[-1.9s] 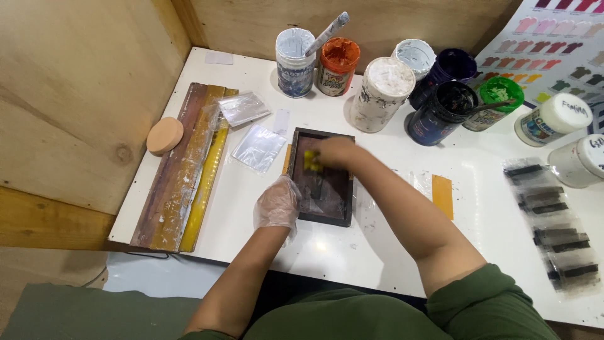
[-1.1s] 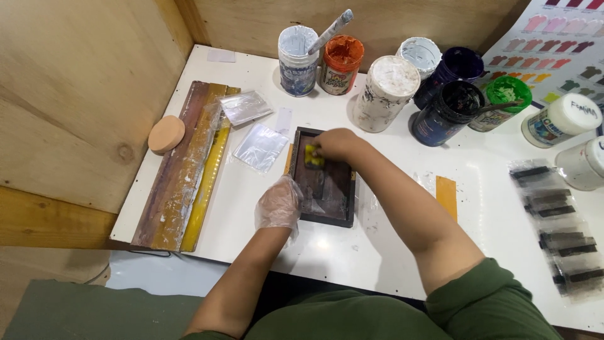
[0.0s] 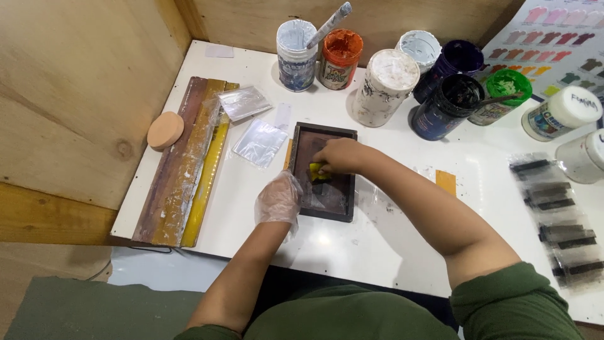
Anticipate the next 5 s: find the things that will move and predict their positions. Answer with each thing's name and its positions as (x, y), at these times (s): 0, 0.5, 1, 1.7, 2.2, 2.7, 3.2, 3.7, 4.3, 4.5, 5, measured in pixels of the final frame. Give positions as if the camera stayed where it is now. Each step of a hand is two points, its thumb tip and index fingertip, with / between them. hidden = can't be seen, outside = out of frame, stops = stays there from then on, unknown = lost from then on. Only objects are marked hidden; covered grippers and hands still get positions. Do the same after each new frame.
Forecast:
small yellow squeegee: (319, 172) (344, 196) (344, 197) (349, 191) (345, 201) (334, 181) (346, 201) (347, 198) (329, 197) (323, 187) (346, 195)
right hand: (318, 171)/(314, 164) (354, 180)/(352, 184) (360, 190)/(351, 193) (365, 176)/(352, 182) (358, 192)/(345, 194) (346, 171)/(338, 172) (360, 192)/(348, 192) (360, 187)/(351, 191) (339, 189)/(334, 189) (330, 179)/(329, 180) (352, 187)/(345, 189)

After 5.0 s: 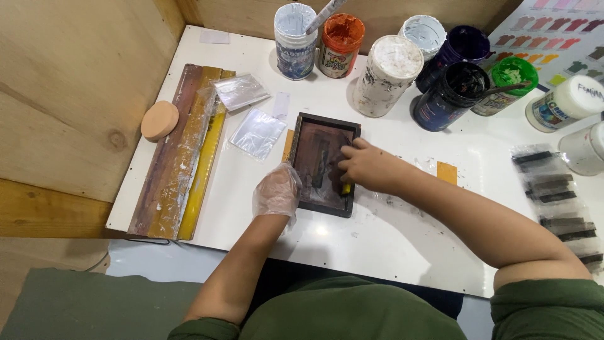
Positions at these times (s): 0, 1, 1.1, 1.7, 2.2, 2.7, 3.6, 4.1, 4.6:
small yellow squeegee: (346, 188) (336, 176) (337, 176) (341, 169) (339, 184) (342, 177) (339, 196) (339, 202) (313, 189)
right hand: (353, 180)/(346, 182) (345, 178)/(346, 170) (344, 178)/(347, 170) (348, 177)/(351, 168) (341, 186)/(346, 178) (343, 182)/(348, 174) (356, 196)/(344, 190) (351, 203)/(341, 202) (322, 192)/(317, 191)

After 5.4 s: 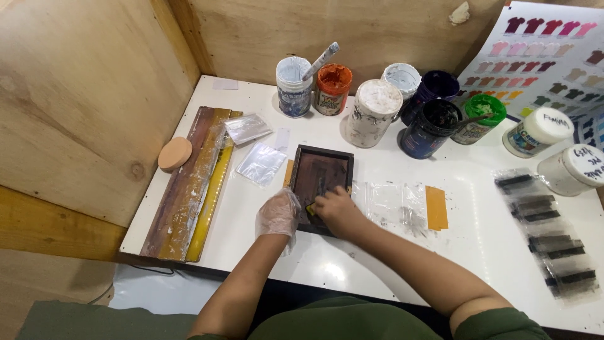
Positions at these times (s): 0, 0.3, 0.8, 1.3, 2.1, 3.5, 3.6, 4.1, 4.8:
small yellow squeegee: (311, 210) (332, 215) (334, 225) (323, 222) (317, 214) (310, 200) (312, 198) (310, 208) (312, 210)
right hand: (321, 214)/(317, 214) (341, 214)/(335, 211) (343, 222)/(334, 223) (332, 222)/(324, 218) (325, 214)/(320, 213) (316, 198)/(312, 198) (318, 198)/(314, 197) (317, 208)/(314, 208) (319, 213)/(314, 212)

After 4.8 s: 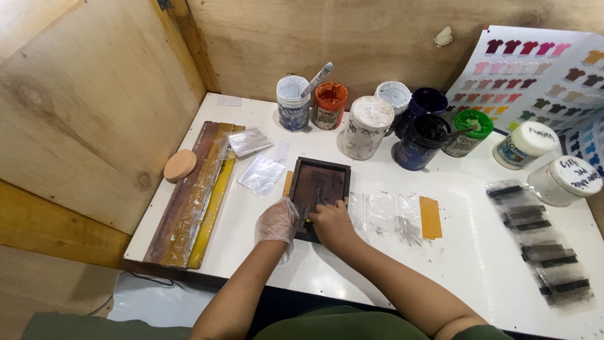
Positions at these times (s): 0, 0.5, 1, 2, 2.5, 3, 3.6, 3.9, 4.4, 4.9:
small yellow squeegee: (311, 219) (313, 224) (316, 201) (328, 226) (315, 205) (315, 221) (313, 229) (313, 204) (317, 213) (318, 229)
right hand: (317, 222)/(312, 221) (320, 227)/(315, 224) (323, 203)/(319, 201) (333, 226)/(329, 227) (322, 206)/(317, 205) (322, 223)/(317, 222) (319, 229)/(314, 230) (318, 203)/(315, 204) (323, 214)/(320, 213) (326, 229)/(321, 230)

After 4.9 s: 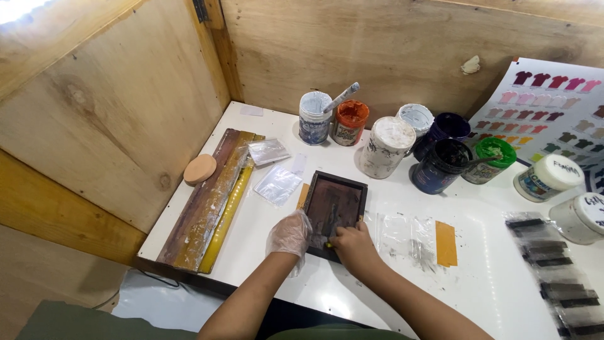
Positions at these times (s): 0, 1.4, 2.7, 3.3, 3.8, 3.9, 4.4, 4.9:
small yellow squeegee: (329, 244) (323, 211) (321, 206) (341, 227) (348, 247) (347, 251) (332, 236) (342, 251)
right hand: (337, 244)/(332, 244) (328, 214)/(325, 212) (323, 207)/(318, 200) (345, 228)/(341, 226) (358, 241)/(350, 247) (359, 247)/(349, 253) (338, 231)/(331, 231) (352, 251)/(341, 251)

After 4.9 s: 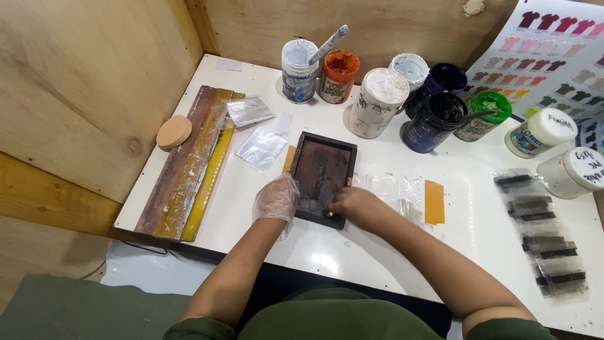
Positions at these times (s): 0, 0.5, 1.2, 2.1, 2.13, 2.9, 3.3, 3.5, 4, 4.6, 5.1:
small yellow squeegee: (330, 213) (315, 183) (323, 165) (324, 168) (326, 163) (412, 178) (319, 200) (313, 212) (311, 207) (304, 199) (263, 178)
black screen printing frame: (321, 180) (321, 178) (322, 181) (323, 181) (323, 181) (319, 179) (318, 179) (318, 177) (318, 177) (311, 168) (263, 137)
left hand: (289, 191)/(286, 190) (290, 189)/(287, 187) (287, 193)/(285, 192) (291, 193)/(288, 194) (291, 193)/(288, 194) (289, 193)/(286, 191) (287, 191)/(283, 193) (288, 190)/(284, 192) (287, 195)/(284, 189) (284, 186)/(279, 186) (238, 173)/(233, 178)
right hand: (341, 213)/(330, 213) (325, 186)/(319, 183) (330, 167)/(325, 165) (328, 171)/(326, 164) (329, 168)/(327, 161) (417, 178)/(420, 173) (328, 201)/(321, 195) (318, 217)/(313, 209) (379, 196)/(391, 177) stops

